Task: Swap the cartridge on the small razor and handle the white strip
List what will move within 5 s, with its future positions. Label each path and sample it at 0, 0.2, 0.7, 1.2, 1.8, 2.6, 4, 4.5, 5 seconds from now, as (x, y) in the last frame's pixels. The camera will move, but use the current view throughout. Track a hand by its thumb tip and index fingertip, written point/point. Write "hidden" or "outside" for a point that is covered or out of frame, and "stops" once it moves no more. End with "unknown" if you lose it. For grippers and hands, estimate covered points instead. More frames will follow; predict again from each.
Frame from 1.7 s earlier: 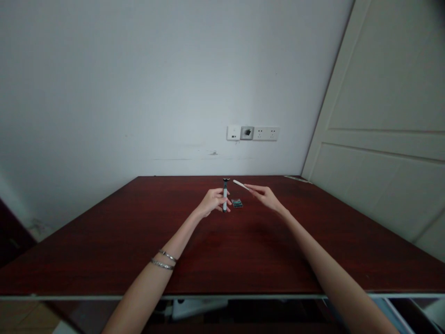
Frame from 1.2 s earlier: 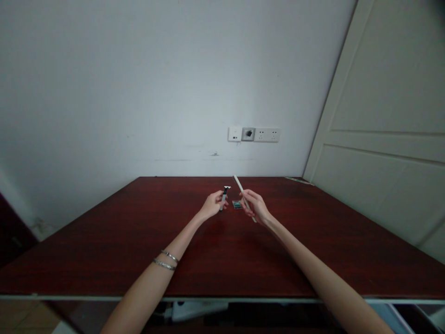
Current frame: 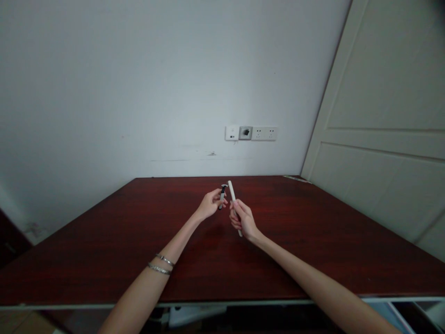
white toothbrush: (235, 208) (233, 212) (231, 207) (240, 201) (239, 200) (240, 187) (235, 195) (238, 195) (234, 204)
right hand: (233, 204)/(232, 211) (231, 205)/(230, 212) (230, 203)/(228, 201) (241, 200)/(230, 191) (240, 198)/(230, 190) (239, 190)/(230, 180) (233, 195)/(229, 185) (235, 194)/(231, 184) (233, 201)/(229, 190)

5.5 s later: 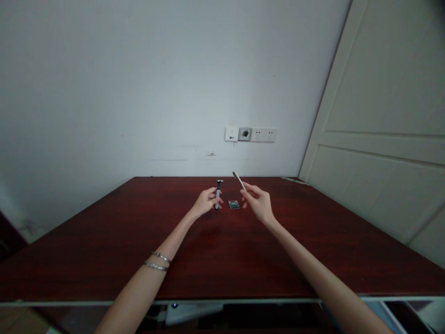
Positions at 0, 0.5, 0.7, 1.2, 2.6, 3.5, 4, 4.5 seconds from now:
white toothbrush: (245, 189) (247, 190) (246, 190) (249, 204) (248, 216) stops
green and black razor cartridge: (234, 206) (234, 206) (234, 206) (234, 206) (234, 206) (234, 206) (233, 206) (230, 196)
right hand: (243, 191)/(241, 183) (244, 186)/(242, 181) (243, 186)/(242, 182) (246, 200)/(246, 203) (244, 208)/(246, 210) (235, 204)/(233, 205) (235, 204)/(234, 205) (232, 198)/(231, 199)

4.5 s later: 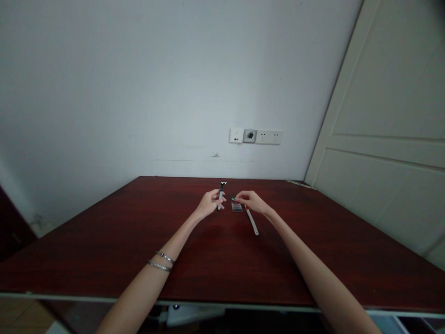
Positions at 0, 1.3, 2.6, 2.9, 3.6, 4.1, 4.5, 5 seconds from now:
green and black razor cartridge: (234, 199) (225, 197) (227, 185) stops
left hand: (225, 200)/(225, 195) (224, 197)/(223, 192) (229, 205)/(224, 204) unknown
right hand: (236, 200)/(235, 201) (232, 201)/(226, 200) (230, 183)/(228, 184) stops

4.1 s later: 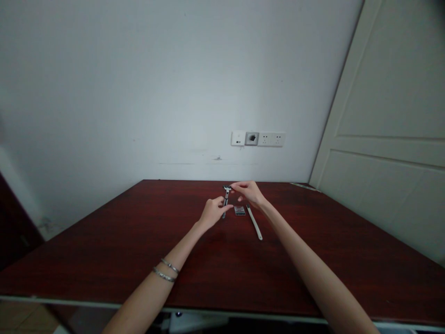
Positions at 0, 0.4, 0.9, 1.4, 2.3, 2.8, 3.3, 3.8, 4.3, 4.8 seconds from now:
grey and black razor handle: (225, 202) (226, 203) (226, 203) (226, 204) (225, 205) (225, 204) (220, 199) (220, 199) (223, 202) (225, 213)
green and black razor cartridge: (227, 187) (228, 188) (228, 188) (228, 188) (227, 189) (228, 188) (222, 186) (216, 183) (222, 189) (224, 202)
left hand: (232, 206)/(225, 209) (232, 206)/(224, 210) (232, 206)/(226, 209) (232, 206)/(226, 210) (233, 205)/(228, 210) (232, 205)/(228, 208) (226, 198)/(226, 199) (224, 193)/(226, 195) (218, 198)/(218, 202) (210, 204)/(211, 205)
right hand: (231, 187)/(230, 187) (231, 187)/(230, 187) (232, 186)/(230, 187) (231, 187)/(229, 189) (231, 188)/(229, 191) (233, 188)/(230, 189) (239, 187)/(237, 192) (223, 209)/(228, 215) (222, 213)/(227, 218) (223, 221)/(228, 220)

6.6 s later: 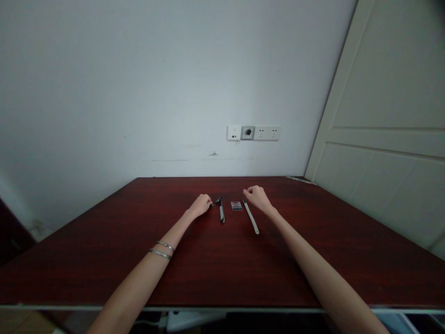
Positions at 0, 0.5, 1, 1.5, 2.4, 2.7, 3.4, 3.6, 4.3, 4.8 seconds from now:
dark razor cartridge with teal strip: (212, 204) (212, 204) (210, 201) (225, 206) (225, 208) (225, 207) (224, 195) (224, 194) (225, 195) (227, 198)
left hand: (212, 203)/(213, 205) (211, 205)/(211, 208) (209, 202)/(209, 206) (220, 206)/(221, 210) (221, 208)/(222, 212) (224, 208)/(225, 209) (224, 194)/(224, 194) (224, 192)/(224, 192) (223, 195)/(222, 195) (223, 199)/(224, 199)
right hand: (245, 191)/(249, 200) (245, 192)/(248, 201) (242, 192)/(243, 199) (230, 203)/(228, 204) (230, 206)/(226, 206) (229, 204)/(224, 205) (228, 198)/(226, 196) (225, 198)/(225, 196) (229, 197)/(228, 196) (231, 199)/(229, 199)

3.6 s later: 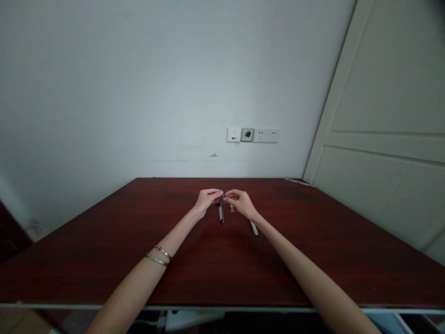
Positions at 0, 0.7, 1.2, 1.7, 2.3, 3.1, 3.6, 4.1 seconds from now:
left hand: (224, 192)/(223, 193) (222, 196)/(221, 196) (223, 200)/(223, 200) (222, 200)/(223, 200) (224, 203)/(224, 204) (227, 205)/(228, 207) (225, 195)/(224, 195) (226, 195)/(226, 194)

